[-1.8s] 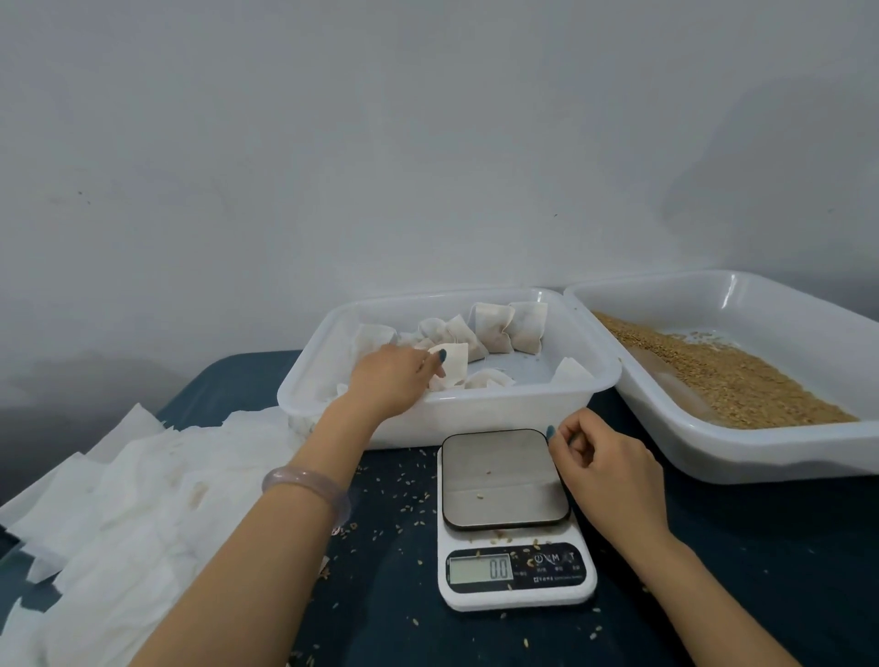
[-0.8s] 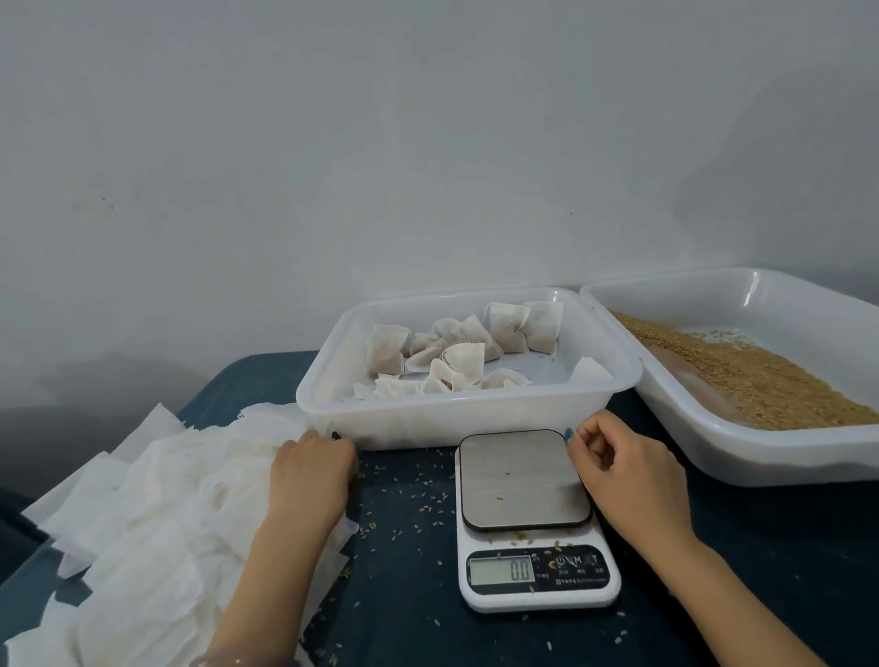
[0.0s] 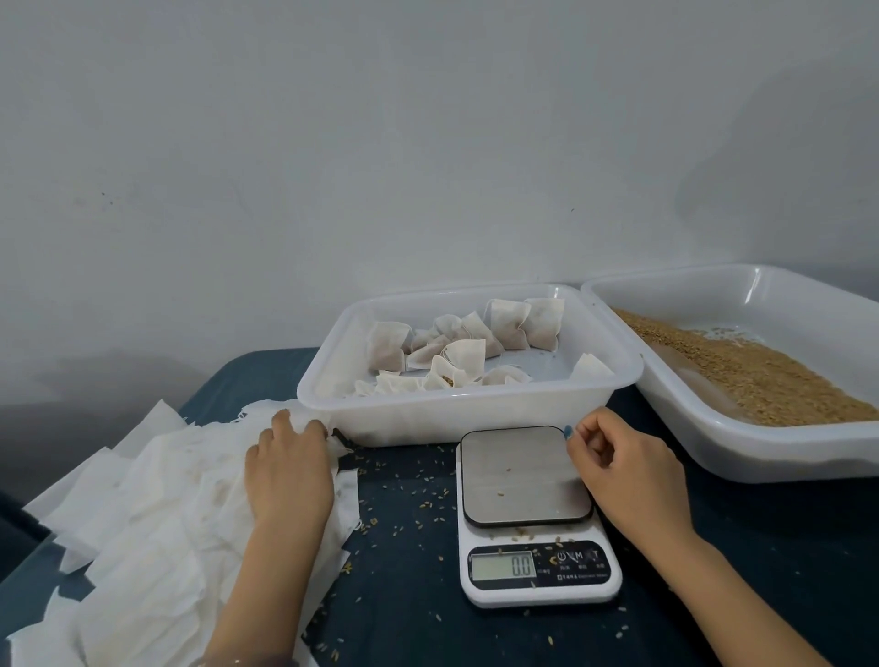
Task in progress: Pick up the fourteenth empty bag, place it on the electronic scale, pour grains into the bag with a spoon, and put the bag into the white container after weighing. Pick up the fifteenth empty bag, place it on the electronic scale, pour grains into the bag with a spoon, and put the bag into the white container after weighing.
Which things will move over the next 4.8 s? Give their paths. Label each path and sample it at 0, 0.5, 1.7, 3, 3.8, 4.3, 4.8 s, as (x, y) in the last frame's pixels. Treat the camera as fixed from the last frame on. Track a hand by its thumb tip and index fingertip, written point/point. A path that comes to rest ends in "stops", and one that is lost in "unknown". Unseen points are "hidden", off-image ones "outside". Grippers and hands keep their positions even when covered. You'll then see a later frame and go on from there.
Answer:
white filter bag: (334, 454) hidden (495, 418) (532, 464) (528, 471) (521, 449) (525, 455)
left hand: (308, 449)/(318, 429) (359, 449)/(388, 451) (493, 450)/(481, 427) (529, 455)/(530, 453) (533, 452)/(525, 456) (518, 437)/(512, 442) (512, 429)/(507, 441)
right hand: (569, 439)/(583, 453) (569, 439)/(583, 453) (536, 435)/(519, 419) (542, 426)/(531, 435) (542, 436)/(540, 446) (545, 434)/(541, 438) (545, 425)/(549, 422)

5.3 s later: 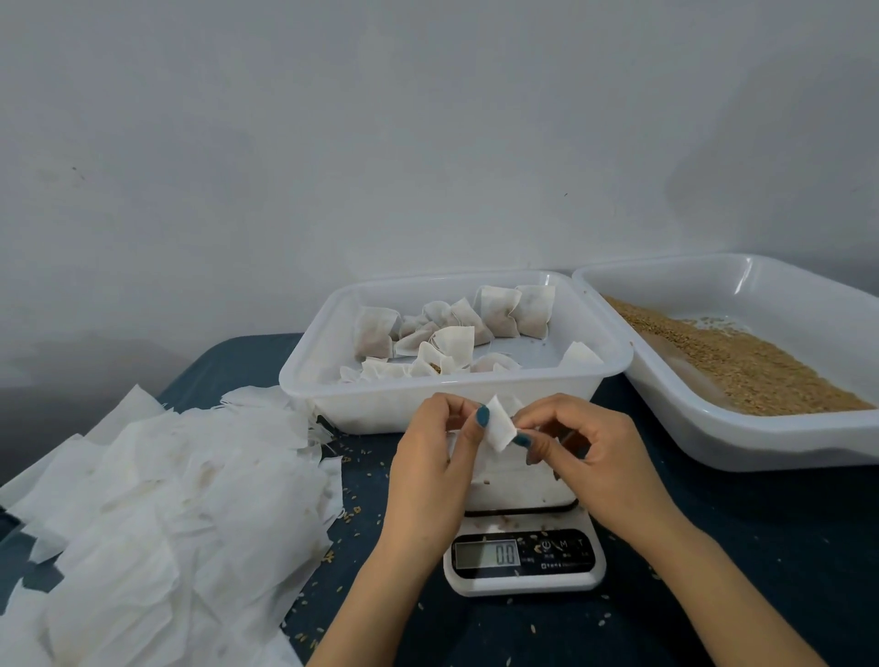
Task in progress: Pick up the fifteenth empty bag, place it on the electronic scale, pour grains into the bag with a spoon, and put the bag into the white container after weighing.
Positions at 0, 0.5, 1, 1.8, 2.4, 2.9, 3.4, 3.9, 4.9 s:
white filter bag: (500, 443) (509, 447) (503, 453) (493, 456) (487, 457) (468, 434) (472, 438) (471, 440) (456, 424)
clear plastic scoop: (685, 369) (685, 369) (685, 369) (685, 369) (685, 369) (684, 367) (683, 366) (695, 353) (654, 305)
left hand: (484, 407)/(485, 418) (540, 453)/(515, 409) (535, 474)/(524, 431) (515, 481)/(505, 449) (512, 487)/(492, 467) (489, 450)/(465, 435) (491, 453)/(472, 438) (490, 459)/(474, 440) (483, 434)/(466, 424)
right hand: (520, 435)/(508, 430) (521, 433)/(521, 418) (502, 455)/(513, 434) (505, 458)/(506, 457) (497, 461)/(510, 473) (632, 353)/(606, 337) (706, 375)/(714, 390) (733, 370)/(735, 372) (679, 323)/(689, 337)

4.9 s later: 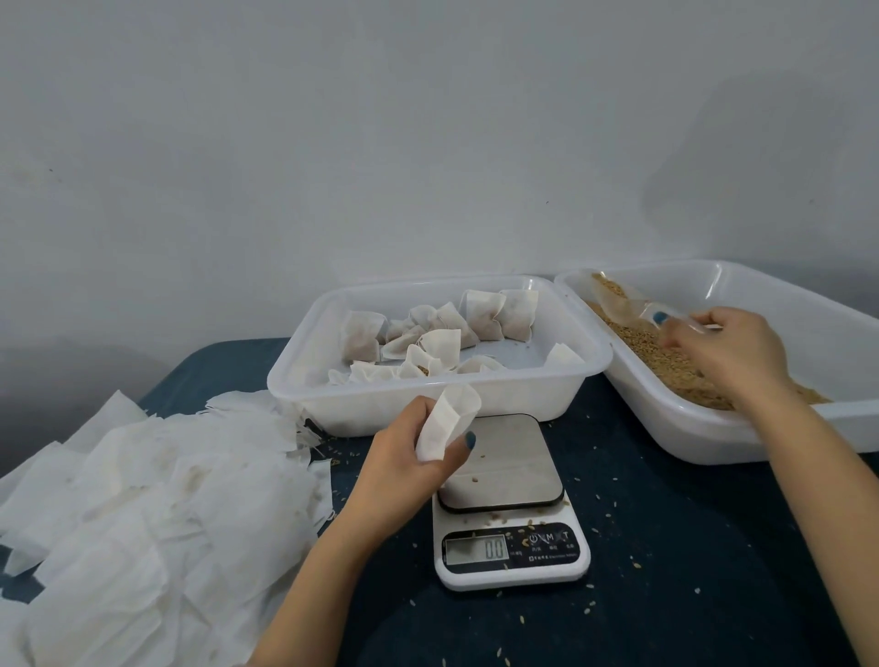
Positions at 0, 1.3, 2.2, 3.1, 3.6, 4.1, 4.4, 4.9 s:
white filter bag: (445, 424) (425, 448) (424, 446) (415, 426) (419, 427) stops
clear plastic scoop: (632, 308) (530, 402) (529, 380) (530, 363) (671, 324) (662, 352) (670, 330) (573, 360)
left hand: (471, 433)/(454, 424) (458, 471)/(438, 438) (466, 457)/(454, 438) (451, 432)/(444, 412) (453, 433)/(443, 421) (456, 434)/(447, 426) stops
right hand: (655, 325)/(665, 338) (592, 397)/(566, 367) (574, 355)/(550, 324) (605, 359)/(591, 332) (697, 336)/(707, 327) (688, 353)/(678, 360) (711, 333)/(709, 323) (662, 362)/(648, 343)

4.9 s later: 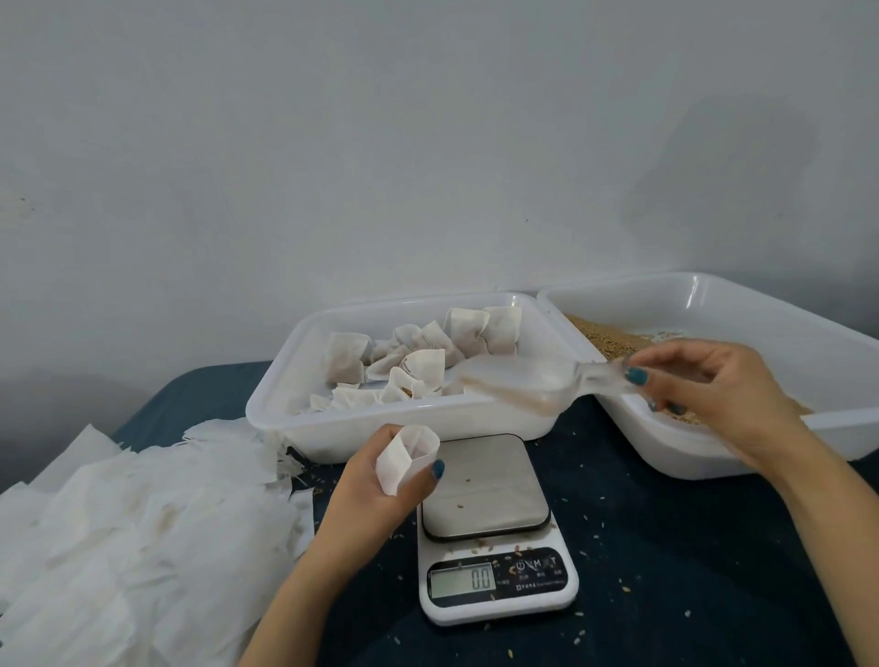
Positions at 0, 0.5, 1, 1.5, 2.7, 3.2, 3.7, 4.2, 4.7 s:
white filter bag: (405, 458) (413, 473) (410, 467) (394, 459) (481, 467) (465, 476) (466, 477) (430, 480) (338, 397)
clear plastic scoop: (552, 381) (513, 425) (486, 408) (509, 418) (634, 380) stops
left hand: (441, 465)/(431, 455) (445, 484)/(435, 463) (447, 478)/(432, 461) (428, 448)/(427, 447) (459, 423)/(487, 415) (426, 423)/(427, 460) (427, 429)/(426, 452) (403, 444)/(380, 474) (308, 349)/(312, 373)
right hand: (639, 382)/(625, 363) (590, 398)/(567, 377) (532, 359)/(520, 340) (594, 412)/(587, 394) (525, 423)/(511, 401) (531, 442)/(519, 430) (537, 443)/(523, 429) (541, 444)/(526, 429) (536, 447)/(523, 439)

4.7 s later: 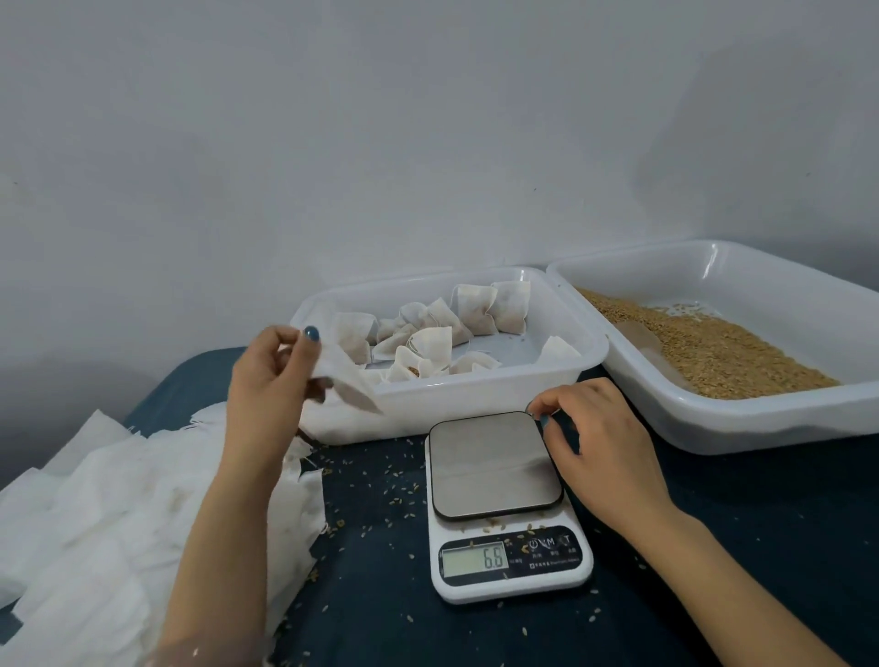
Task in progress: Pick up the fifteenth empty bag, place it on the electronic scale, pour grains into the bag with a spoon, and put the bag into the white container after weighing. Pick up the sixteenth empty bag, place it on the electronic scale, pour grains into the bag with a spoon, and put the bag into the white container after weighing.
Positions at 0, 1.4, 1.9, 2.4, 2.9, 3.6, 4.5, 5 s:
white filter bag: hidden (311, 497) (347, 474) (360, 459) (378, 463) (488, 457) (479, 442) (476, 437)
left hand: (310, 329)/(315, 353) (299, 468)/(316, 458) (346, 440)/(337, 437) (369, 437)/(344, 460) (389, 438)/(368, 464) (496, 460)/(482, 446) (486, 436)/(487, 425) (483, 431)/(483, 426)
right hand: (548, 425)/(535, 417) (545, 430)/(530, 427) (544, 430)/(530, 427) (546, 430)/(533, 427) (541, 424)/(524, 415) (508, 432)/(511, 415) (517, 424)/(512, 407) (515, 433)/(509, 410)

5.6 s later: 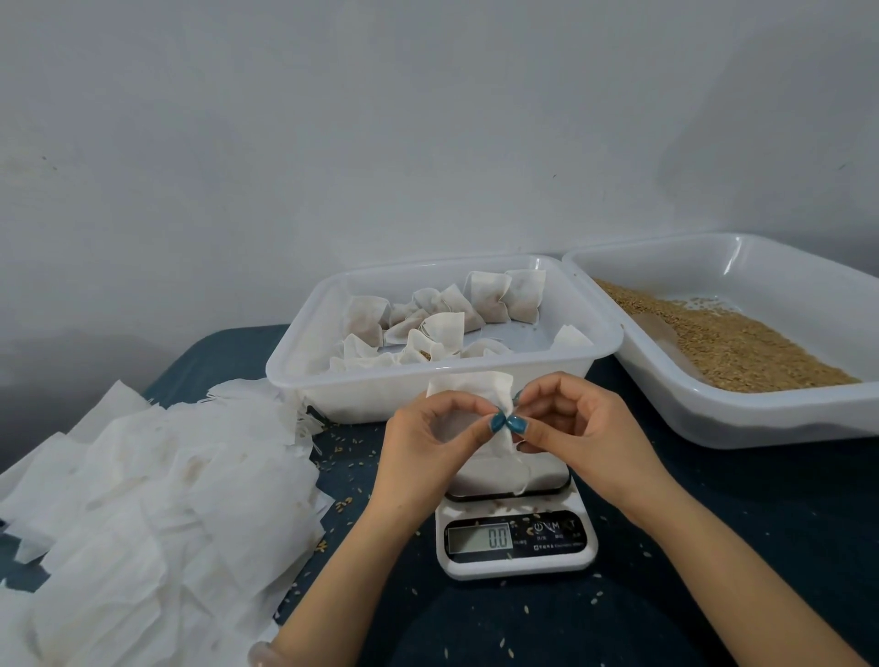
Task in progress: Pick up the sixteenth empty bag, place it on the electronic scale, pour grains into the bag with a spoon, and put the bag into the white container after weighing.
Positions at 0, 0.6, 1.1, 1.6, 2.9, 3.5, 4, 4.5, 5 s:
white filter bag: (483, 429) (482, 428) (483, 431) (482, 424) (481, 404) (485, 433) (485, 442) (496, 436) (479, 445)
left hand: (503, 419)/(499, 416) (497, 416)/(499, 411) (501, 418)/(497, 417) (500, 416)/(495, 419) (482, 398)/(477, 394) (499, 398)/(491, 403) (488, 397)/(492, 404) (509, 443)/(505, 436) (504, 473)/(506, 432)
right hand: (516, 428)/(514, 404) (513, 430)/(514, 405) (515, 426)/(516, 404) (520, 426)/(518, 406) (525, 418)/(531, 406) (501, 455)/(505, 421) (502, 449)/(499, 438) (522, 427)/(513, 409) (495, 460)/(494, 444)

